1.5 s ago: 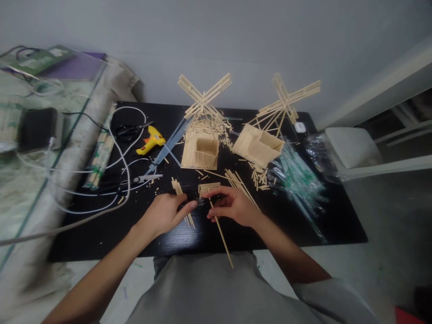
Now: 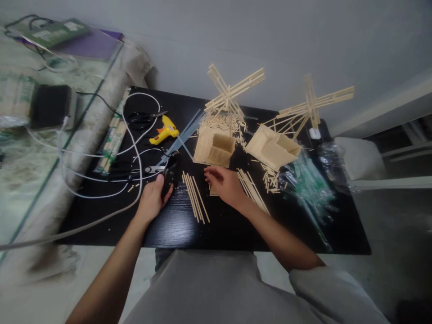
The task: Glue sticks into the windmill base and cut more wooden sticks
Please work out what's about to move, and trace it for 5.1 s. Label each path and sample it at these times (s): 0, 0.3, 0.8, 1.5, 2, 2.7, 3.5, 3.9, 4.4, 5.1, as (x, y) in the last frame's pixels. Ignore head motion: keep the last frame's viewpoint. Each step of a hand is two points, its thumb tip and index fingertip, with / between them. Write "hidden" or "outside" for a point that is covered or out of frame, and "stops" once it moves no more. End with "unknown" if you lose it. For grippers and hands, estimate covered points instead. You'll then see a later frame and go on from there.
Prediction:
black-handled cutting shears: (167, 176) (168, 176) (168, 175) (168, 175) (168, 175) (178, 173) (190, 178) (192, 177) (193, 180) (186, 175)
long wooden stick: (201, 200) (201, 200) (201, 200) (201, 199) (208, 192) (214, 188) (222, 200) (225, 201) (225, 203) (220, 200)
left hand: (162, 173)/(170, 196) (163, 172)/(170, 195) (163, 173)/(171, 193) (163, 173)/(171, 194) (163, 173)/(172, 193) (174, 178)/(174, 191) (191, 185)/(178, 180) (193, 185)/(179, 183) (194, 186)/(179, 184) (186, 180)/(178, 194)
right hand: (207, 175)/(203, 173) (214, 176)/(209, 176) (223, 159)/(224, 152) (197, 184)/(195, 181) (200, 179)/(196, 177) (203, 172)/(208, 173) (205, 179)/(203, 178) (207, 180)/(205, 179) (207, 182)/(204, 181) (206, 184)/(203, 176)

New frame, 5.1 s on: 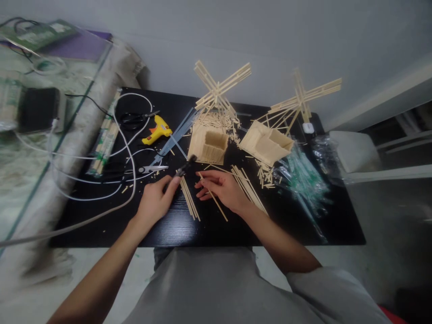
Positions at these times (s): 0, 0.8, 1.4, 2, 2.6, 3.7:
black-handled cutting shears: (180, 174) (152, 173) (154, 172) (153, 173) (154, 174) (150, 186)
long wooden stick: (213, 197) (198, 187) (198, 187) (198, 187) (194, 189) (194, 193)
left hand: (179, 178)/(172, 193) (146, 168)/(163, 187) (147, 171)/(165, 188) (147, 171)/(165, 188) (148, 171)/(165, 189) (150, 211)/(146, 213)
right hand: (199, 181)/(196, 174) (212, 173)/(210, 168) (229, 175)/(224, 173) (199, 198)/(194, 196) (196, 219)/(192, 217) (207, 236)/(228, 242)

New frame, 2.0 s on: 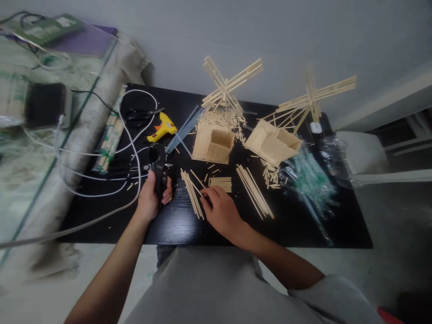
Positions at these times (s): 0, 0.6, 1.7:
black-handled cutting shears: (159, 171) (159, 171) (155, 184)
left hand: (153, 169)/(170, 187) (153, 169)/(170, 187) (155, 209)/(151, 210)
right hand: (204, 197)/(199, 195) (201, 218)/(196, 216) (212, 236)/(232, 242)

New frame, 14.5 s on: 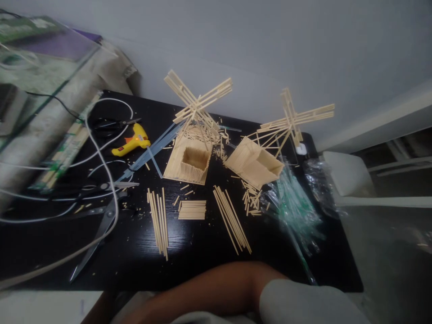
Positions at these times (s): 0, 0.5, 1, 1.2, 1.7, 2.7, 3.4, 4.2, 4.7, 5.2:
black-handled cutting shears: (103, 225) (103, 225) (103, 225) (103, 225) (106, 214) (148, 217) (179, 221) (180, 222) (181, 222) (182, 219)
thin wooden stick: hidden hidden hidden hidden (223, 220) (198, 222) (210, 225) (209, 224) stops

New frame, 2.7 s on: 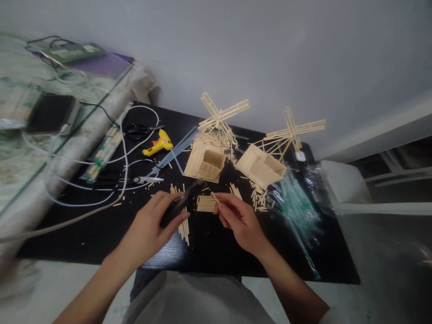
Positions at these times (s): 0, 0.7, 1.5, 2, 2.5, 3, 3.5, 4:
black-handled cutting shears: (181, 202) (203, 207) stops
thin wooden stick: (221, 206) (231, 209) (230, 208) (230, 208) (229, 206) hidden hidden hidden
left hand: (182, 213)/(181, 199) (201, 219)/(200, 206) (201, 219)/(200, 206) (202, 219)/(202, 206) (195, 218)/(198, 212) (191, 218)/(194, 211) (191, 219)/(196, 210) (190, 220)/(194, 214)
right hand: (219, 205)/(211, 197) (218, 204)/(222, 217) (219, 204)/(218, 218) (219, 204)/(219, 218) (217, 203)/(219, 217) (213, 206)/(215, 206) (215, 204)/(215, 211) (214, 204)/(215, 212)

